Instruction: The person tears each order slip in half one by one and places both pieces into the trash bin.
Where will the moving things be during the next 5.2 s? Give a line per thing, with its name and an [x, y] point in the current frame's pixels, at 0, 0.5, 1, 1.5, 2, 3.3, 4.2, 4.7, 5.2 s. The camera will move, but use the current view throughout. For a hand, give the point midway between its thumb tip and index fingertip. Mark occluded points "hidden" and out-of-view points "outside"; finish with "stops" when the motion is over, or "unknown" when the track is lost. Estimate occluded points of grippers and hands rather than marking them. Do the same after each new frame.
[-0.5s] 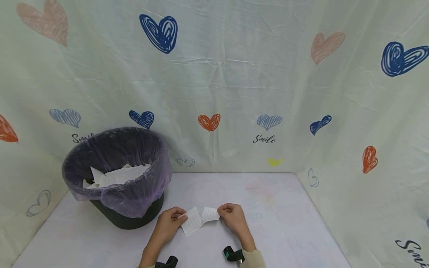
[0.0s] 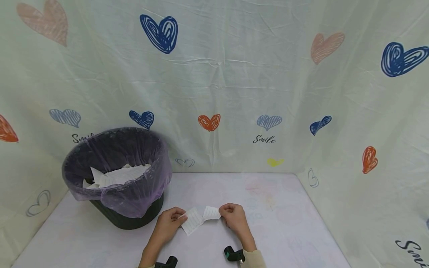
larger half of white order slip: [192, 221] [191, 221] [192, 221] [193, 219] [193, 218] [192, 218] [198, 225] [197, 219] [183, 210]
smaller half of white order slip: [212, 214] [213, 213] [214, 213] [215, 211] [216, 210] [217, 211] [210, 207] [215, 199] [204, 188]
left hand: [183, 219] [183, 219] [182, 218] [181, 218] [181, 218] [180, 217] [185, 222] [181, 217] [166, 212]
right hand: [218, 213] [218, 213] [220, 212] [221, 211] [222, 209] [223, 208] [218, 206] [222, 197] [212, 186]

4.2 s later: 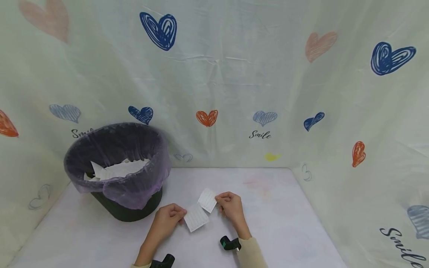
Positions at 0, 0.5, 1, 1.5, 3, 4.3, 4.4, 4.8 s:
larger half of white order slip: [196, 217] [196, 211] [183, 203] [158, 190] [107, 157] [103, 164] [104, 163] [102, 160]
smaller half of white order slip: [208, 200] [212, 193] [202, 182] [184, 171] [149, 141] [140, 148] stops
left hand: [183, 215] [180, 209] [165, 204] [136, 192] [76, 164] [69, 164] [69, 163] [67, 161]
right hand: [216, 199] [219, 190] [210, 180] [193, 168] [157, 140] [147, 145] stops

